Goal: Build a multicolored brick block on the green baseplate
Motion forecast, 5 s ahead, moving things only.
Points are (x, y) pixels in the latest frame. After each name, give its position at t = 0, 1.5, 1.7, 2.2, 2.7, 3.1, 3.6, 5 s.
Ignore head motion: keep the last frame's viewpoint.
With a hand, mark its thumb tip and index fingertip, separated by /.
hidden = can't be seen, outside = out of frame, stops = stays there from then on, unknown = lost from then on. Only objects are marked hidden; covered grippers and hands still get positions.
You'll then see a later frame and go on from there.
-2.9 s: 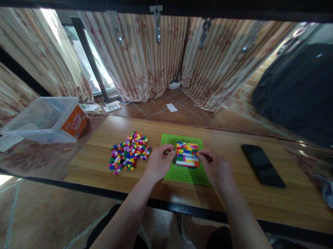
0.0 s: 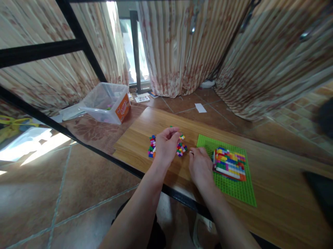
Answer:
small white brick: (190, 152) (243, 164) (243, 164) (245, 164) hidden hidden hidden hidden
left hand: (181, 133)/(181, 131) (216, 162)/(218, 155) (217, 162)/(218, 154) (218, 163)/(223, 158) (220, 162)/(220, 156) (207, 146)/(209, 141) (155, 125)/(155, 123) (208, 154)/(211, 152)
right hand: (192, 153)/(187, 152) (246, 164)/(240, 164) (245, 164)/(240, 163) (247, 163)/(245, 163) (256, 162)/(257, 164) (231, 153)/(228, 155) (168, 164)/(166, 160) (233, 154)/(225, 150)

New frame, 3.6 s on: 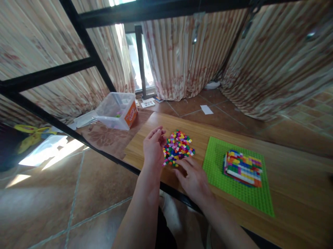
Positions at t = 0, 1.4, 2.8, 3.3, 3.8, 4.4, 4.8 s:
left hand: (162, 130)/(162, 128) (217, 157)/(220, 156) (227, 171)/(232, 161) (228, 171)/(234, 162) (228, 172)/(235, 162) (227, 171)/(231, 158) (236, 176)/(234, 157)
right hand: (176, 168)/(174, 164) (244, 157)/(235, 153) (241, 159)/(239, 157) (236, 155)/(234, 158) (235, 156)/(232, 159) (256, 157)/(246, 159) (257, 158)/(249, 157)

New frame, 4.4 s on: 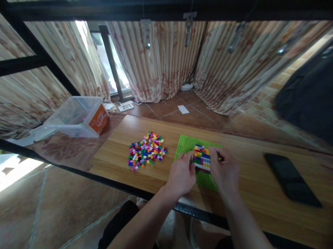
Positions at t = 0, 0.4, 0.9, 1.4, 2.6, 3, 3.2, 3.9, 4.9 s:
small blue brick: hidden hidden hidden hidden (164, 154) (169, 153) (173, 153) (187, 152) (198, 156)
left hand: (193, 165)/(196, 153) (200, 168)/(198, 151) (198, 169)/(197, 152) (168, 148)/(168, 138) (159, 141)/(156, 138) (173, 147)/(173, 145) (180, 150)/(180, 149) (185, 153)/(187, 154) (195, 160)/(199, 161)
right hand: (212, 148)/(207, 151) (214, 149)/(210, 150) (214, 150)/(211, 150) (179, 154)/(175, 152) (165, 154)/(164, 154) (175, 148)/(175, 146) (180, 148)/(181, 147) (189, 152)/(187, 151) (202, 154)/(198, 155)

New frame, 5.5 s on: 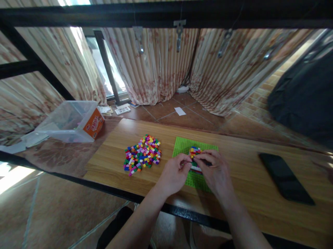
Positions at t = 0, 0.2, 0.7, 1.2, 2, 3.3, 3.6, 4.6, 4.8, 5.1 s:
small green brick: hidden hidden (187, 157) (190, 159) (198, 158) (198, 159) hidden hidden hidden hidden
small purple brick: hidden hidden hidden hidden hidden hidden hidden hidden (156, 164) (164, 156)
left hand: (190, 165)/(193, 164) (190, 165)/(194, 165) (186, 158)/(188, 158) (190, 160)/(193, 158) (189, 164)/(191, 158) (189, 167)/(194, 159) (183, 160)/(187, 155) (143, 142)/(145, 141) (143, 142)/(144, 141) (158, 148)/(159, 149)
right hand: (196, 157)/(193, 159) (195, 156)/(194, 158) (205, 155)/(202, 154) (193, 161)/(188, 157) (201, 158)/(197, 157) (199, 159)/(197, 159) (212, 154)/(209, 153) (157, 167)/(159, 161) (156, 165)/(158, 163) (163, 159)/(164, 157)

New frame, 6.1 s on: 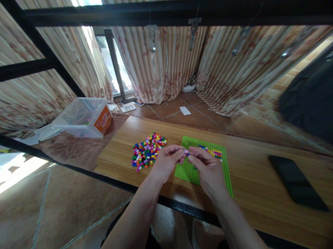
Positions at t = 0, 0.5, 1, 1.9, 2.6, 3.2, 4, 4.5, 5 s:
small purple brick: (187, 155) (216, 149) (210, 157) (209, 154) (206, 156) hidden hidden hidden hidden
small light pink brick: (186, 151) (184, 150) (187, 152) (187, 152) (188, 153) (193, 155) (202, 155) (213, 157) (209, 159)
left hand: (188, 151)/(187, 153) (186, 150)/(186, 152) (190, 151)/(188, 153) (188, 152)/(188, 154) (188, 153)/(189, 156) (193, 155)/(193, 157) (202, 157)/(204, 158) (194, 153)/(194, 152) (195, 154)/(195, 154)
right hand: (189, 156)/(189, 149) (213, 151)/(212, 149) (212, 158)/(208, 156) (211, 155)/(208, 153) (205, 153)/(207, 150) (211, 154)/(209, 150) (207, 157)/(204, 157) (215, 158)/(212, 159) (210, 158)/(208, 160)

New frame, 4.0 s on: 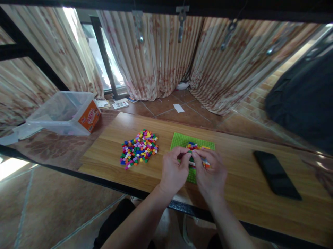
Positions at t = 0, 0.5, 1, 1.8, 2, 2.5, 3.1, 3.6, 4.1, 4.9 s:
small light pink brick: (190, 152) (202, 154) (198, 156) (198, 154) (198, 154) hidden hidden hidden hidden hidden
small yellow brick: hidden hidden hidden hidden hidden (186, 151) (189, 154) (203, 155) (199, 155) (200, 153)
left hand: (190, 154)/(193, 155) (183, 150)/(183, 149) (184, 151)/(184, 151) (183, 151)/(184, 150) (184, 151)/(185, 150) (186, 153)/(188, 152) (193, 154)/(193, 156) (188, 151)/(188, 153) stops
right hand: (196, 153)/(193, 154) (203, 154)/(201, 156) (200, 154)/(197, 156) (200, 150)/(202, 147) (199, 150)/(201, 147) (204, 150)/(202, 147) (192, 156)/(188, 153) (205, 155)/(202, 155) (200, 155)/(200, 156) (201, 152)/(202, 149)

